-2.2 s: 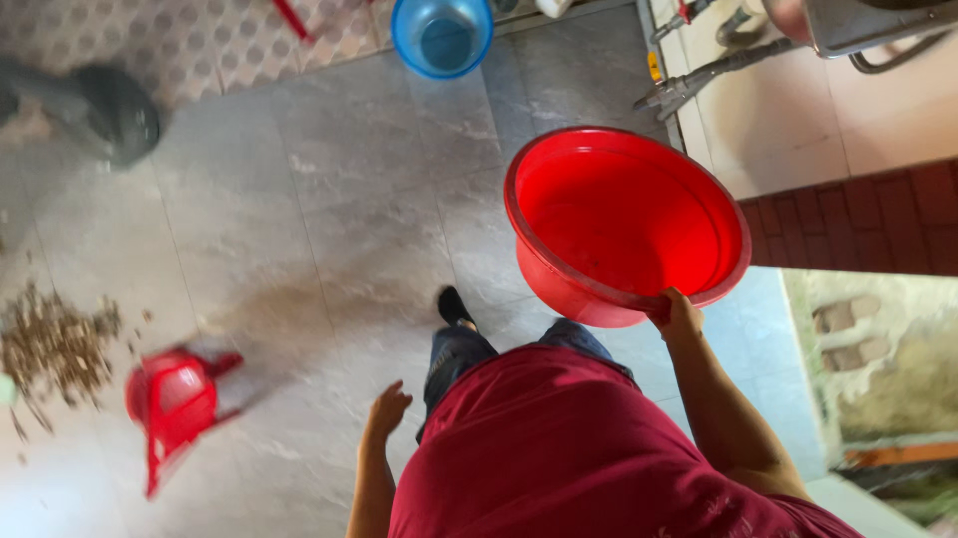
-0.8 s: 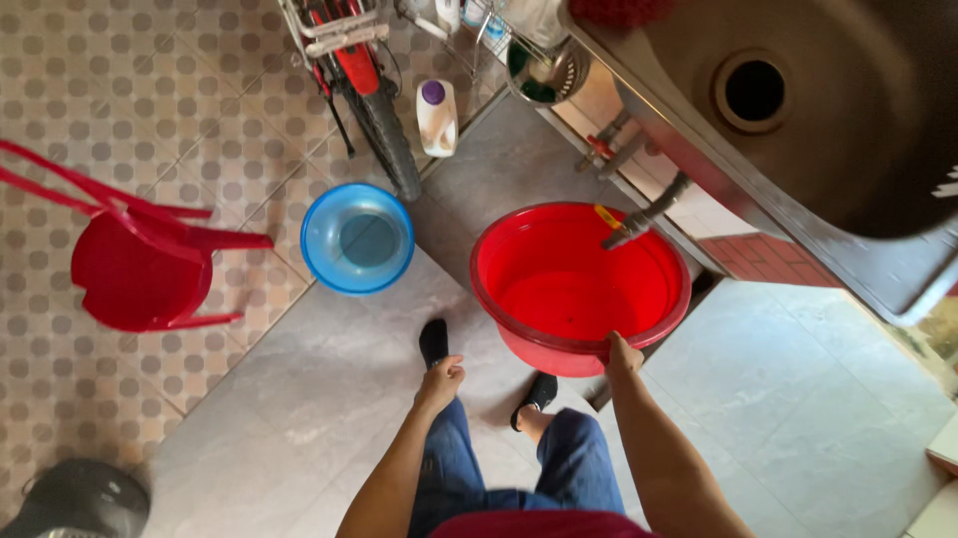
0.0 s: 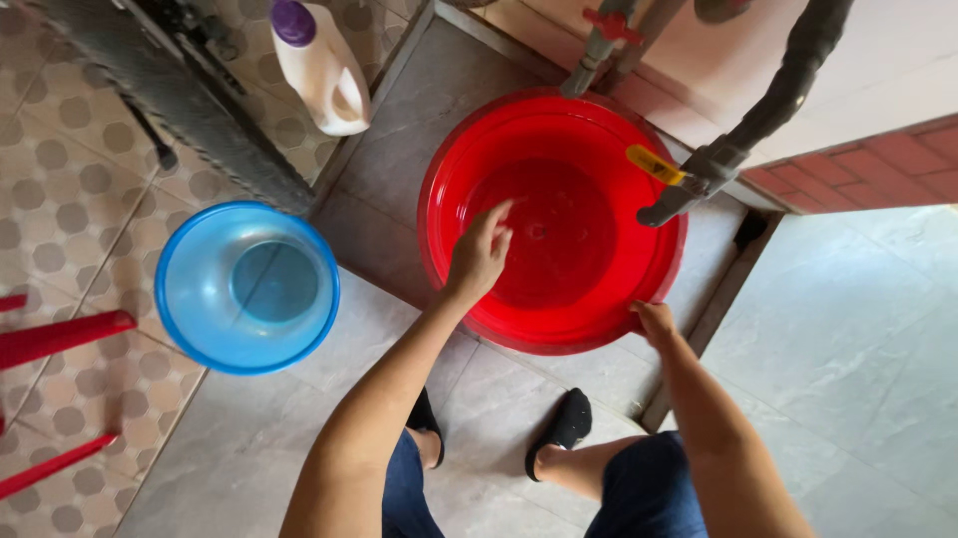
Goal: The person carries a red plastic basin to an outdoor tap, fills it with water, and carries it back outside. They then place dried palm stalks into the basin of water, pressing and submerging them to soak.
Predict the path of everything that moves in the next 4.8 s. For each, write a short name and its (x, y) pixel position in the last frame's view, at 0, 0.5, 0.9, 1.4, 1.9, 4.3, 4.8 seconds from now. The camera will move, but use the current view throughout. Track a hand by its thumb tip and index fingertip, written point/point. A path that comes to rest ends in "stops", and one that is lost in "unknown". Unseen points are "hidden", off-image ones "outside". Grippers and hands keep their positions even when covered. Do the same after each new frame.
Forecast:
yellow tap lever: (654, 164) (677, 165) (667, 171) (653, 178) (644, 186) stops
left hand: (509, 232)/(507, 202) (683, 168)/(682, 122) (676, 163)/(661, 130) (662, 168)/(652, 145) (584, 189)/(591, 195) (538, 110)/(518, 78) (460, 250)/(428, 196)
right hand: (617, 290)/(620, 290) (642, 201)/(652, 189) (585, 220)/(574, 211) (600, 196)/(588, 190) (615, 175)/(609, 169) (599, 197)/(593, 195) (611, 206)/(596, 199)

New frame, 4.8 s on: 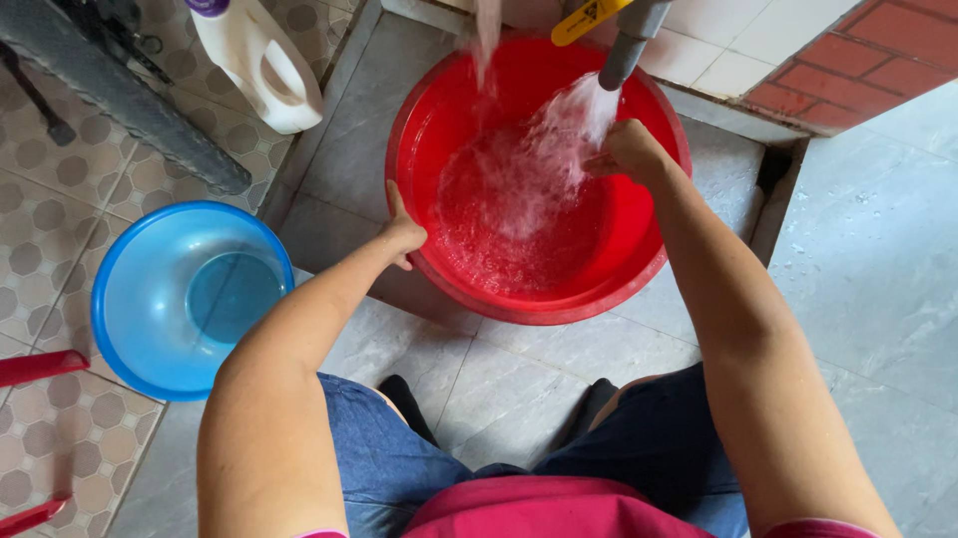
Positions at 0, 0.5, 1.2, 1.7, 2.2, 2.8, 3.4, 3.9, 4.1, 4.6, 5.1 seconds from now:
red plastic basin: (537, 178) (531, 164) (528, 154) stops
left hand: (430, 228)/(385, 173) (401, 194)/(380, 127) (523, 130)/(509, 114) (575, 90)/(588, 97) (623, 153)/(573, 142) (573, 107)/(569, 125) (374, 120)/(363, 110) (369, 157)/(359, 131) (367, 158)/(357, 134) stops
right hand: (586, 136)/(569, 134) (592, 144)/(579, 143) (566, 129)/(559, 126) (502, 154)/(492, 143) (573, 92)/(556, 93) (561, 98)/(553, 93) (608, 168)/(596, 164) (613, 170)/(603, 165) stops

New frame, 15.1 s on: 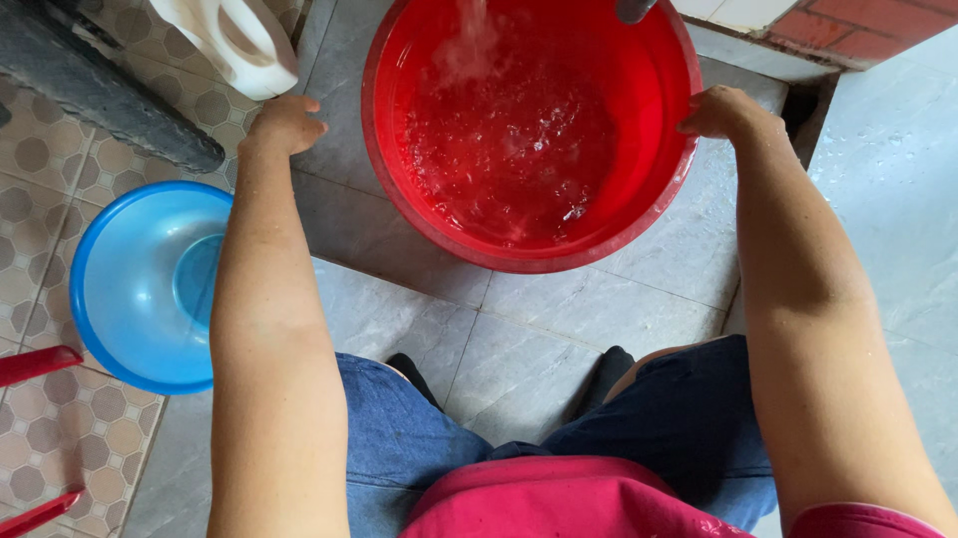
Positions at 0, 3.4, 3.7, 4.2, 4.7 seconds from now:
red plastic basin: (530, 112) (530, 112) (522, 105) (535, 120) (590, 162)
left hand: (330, 125)/(318, 97) outside (388, 98)/(390, 83) (391, 120)/(382, 109) (435, 181)/(423, 178)
right hand: (680, 128)/(681, 105) (666, 214)/(689, 182) (628, 193)/(632, 197) (644, 179)/(652, 178) (716, 191)/(726, 194)

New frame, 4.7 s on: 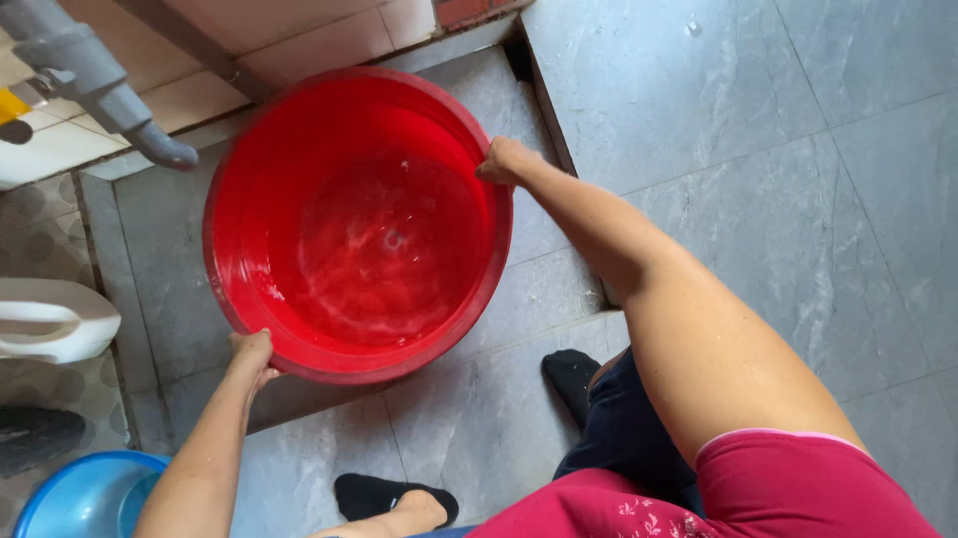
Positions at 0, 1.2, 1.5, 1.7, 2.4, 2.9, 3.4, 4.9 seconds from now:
red plastic basin: (358, 226) (535, 182) (543, 177) (557, 167) (647, 107) (687, 28) (702, 6) outside
left hand: (268, 319)/(262, 321) (422, 261)/(419, 264) (419, 260)/(417, 267) (429, 248)/(426, 254) (502, 181)/(470, 183) (535, 122)/(508, 128) (542, 92)/(511, 94) (594, 66)/(550, 0)
right hand: (475, 173)/(492, 166) (680, 138)/(684, 137) (695, 139)/(699, 133) (708, 134)/(718, 128) (804, 83)/(827, 80) (845, 23)/(858, 17) outside (606, 256)/(628, 215)

